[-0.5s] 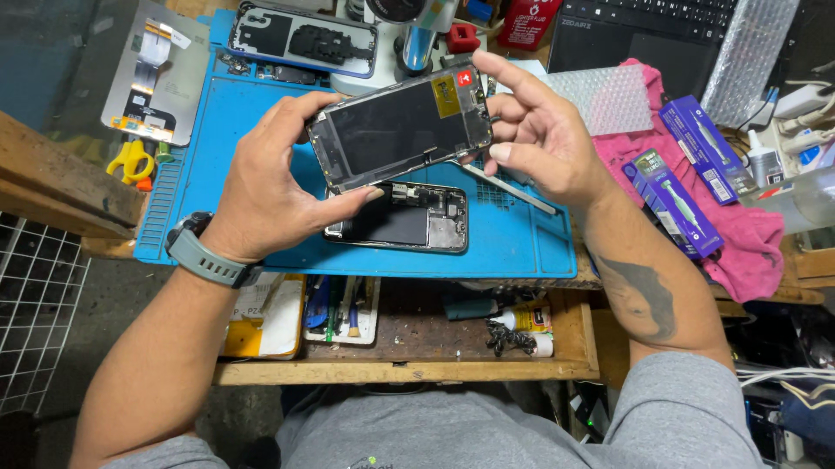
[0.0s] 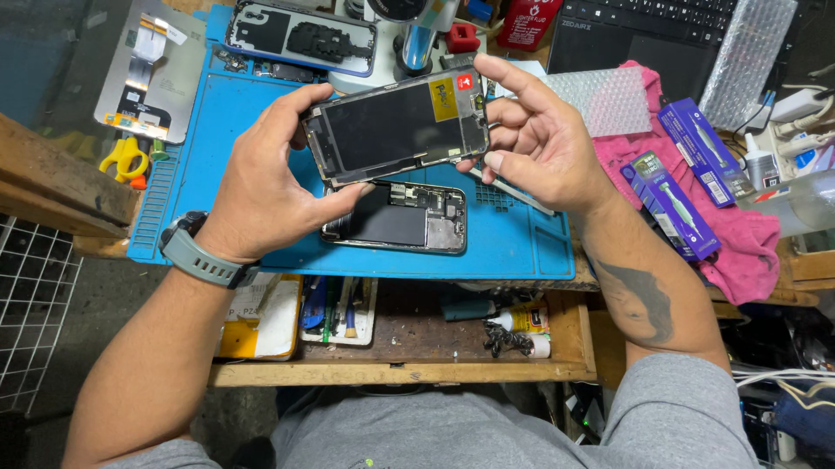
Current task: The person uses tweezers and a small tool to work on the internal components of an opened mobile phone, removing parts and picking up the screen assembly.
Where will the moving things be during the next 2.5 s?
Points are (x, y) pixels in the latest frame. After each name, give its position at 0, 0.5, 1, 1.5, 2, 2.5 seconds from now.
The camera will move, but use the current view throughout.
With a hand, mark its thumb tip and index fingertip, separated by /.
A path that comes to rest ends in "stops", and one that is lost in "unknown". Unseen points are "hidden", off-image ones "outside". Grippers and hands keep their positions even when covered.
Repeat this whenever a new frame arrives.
right hand: (492, 155)/(481, 60) (494, 151)/(481, 60) (493, 149)/(485, 59) (497, 140)/(495, 50) (493, 137)/(494, 53) (494, 142)/(491, 59)

